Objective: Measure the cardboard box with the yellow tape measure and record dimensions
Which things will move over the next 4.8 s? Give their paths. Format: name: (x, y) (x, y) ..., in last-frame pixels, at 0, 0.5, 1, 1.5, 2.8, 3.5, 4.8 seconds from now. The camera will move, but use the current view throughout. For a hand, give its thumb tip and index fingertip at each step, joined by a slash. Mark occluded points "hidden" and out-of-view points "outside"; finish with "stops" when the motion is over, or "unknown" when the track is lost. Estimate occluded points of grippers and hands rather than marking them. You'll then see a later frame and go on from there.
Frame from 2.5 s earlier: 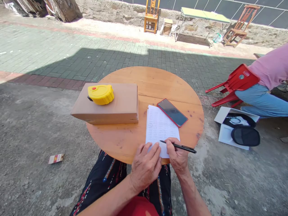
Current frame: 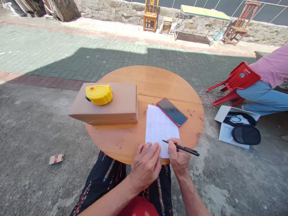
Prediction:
black pen: (181, 148) (180, 147) (181, 147) (183, 147) (187, 147) (187, 145) (170, 136)
right hand: (171, 140)/(167, 143) (170, 141)/(166, 143) (171, 141)/(167, 144) (172, 140)/(168, 142) (176, 139)/(172, 141) (179, 134)/(179, 131) (171, 140)/(169, 134)

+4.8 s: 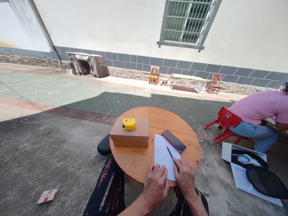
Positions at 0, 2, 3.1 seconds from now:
black pen: (173, 158) (168, 150) (168, 150)
yellow tape measure: (129, 124) (133, 121) (172, 154)
cardboard box: (130, 132) (129, 133) (136, 142)
left hand: (168, 179)/(168, 171) (112, 132)/(112, 129) (115, 150)/(113, 143)
right hand: (174, 164)/(173, 159) (127, 123)/(133, 118) (180, 152)/(172, 146)

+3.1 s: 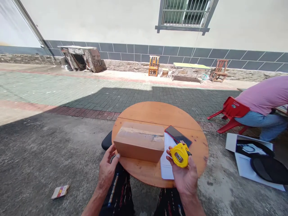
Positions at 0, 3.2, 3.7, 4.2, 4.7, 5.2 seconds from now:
yellow tape measure: (180, 155) (198, 193) (197, 193) (177, 199) (162, 209) (158, 204)
right hand: (190, 154)/(180, 147) (208, 195)/(193, 177) (205, 193)/(190, 177) (180, 206)/(168, 183) (160, 215)/(154, 194) outside/(156, 194)

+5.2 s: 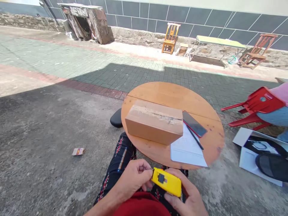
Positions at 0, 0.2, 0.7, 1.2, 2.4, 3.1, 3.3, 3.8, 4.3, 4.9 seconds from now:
yellow tape measure: (167, 182) (180, 172) (198, 114) (202, 116) (201, 114) (207, 115) (210, 151) (169, 175) (164, 177) (170, 177)
left hand: (154, 171)/(151, 173) (142, 149)/(140, 152) (130, 100)/(127, 104) (132, 104)/(132, 106) (137, 106)/(132, 108) (134, 92)/(131, 97) (144, 82)/(143, 88) (167, 97)/(165, 100) (166, 105)/(161, 108) (135, 127)/(140, 113)
right hand: (168, 194)/(167, 174) (180, 180)/(179, 162) (196, 122)/(196, 113) (199, 121)/(199, 112) (199, 120)/(196, 113) (201, 126)/(199, 116) (199, 163)/(196, 133) (161, 182)/(164, 157) (164, 164)/(155, 156) (169, 165)/(156, 154)

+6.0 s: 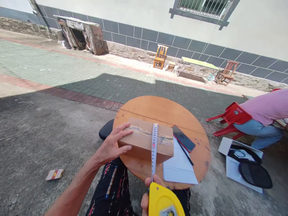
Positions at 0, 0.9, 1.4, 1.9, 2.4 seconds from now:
yellow tape measure: (171, 186) (170, 165) (155, 153) stops
cardboard box: (146, 139) (146, 123) stops
left hand: (130, 145)/(133, 132) (136, 107)/(135, 105) (127, 130)/(127, 122) (129, 130)/(128, 123) (129, 130)/(129, 123)

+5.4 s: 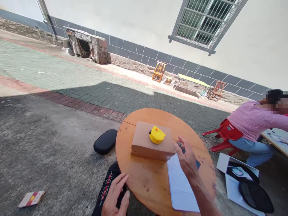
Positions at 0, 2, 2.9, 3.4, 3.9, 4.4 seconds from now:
black pen: hidden outside (214, 199) (212, 205) (210, 200) (205, 199)
right hand: (174, 143)/(175, 136) outside (211, 194)/(203, 186) (202, 193)/(197, 189) (197, 187)/(193, 189) (194, 187)/(190, 189)

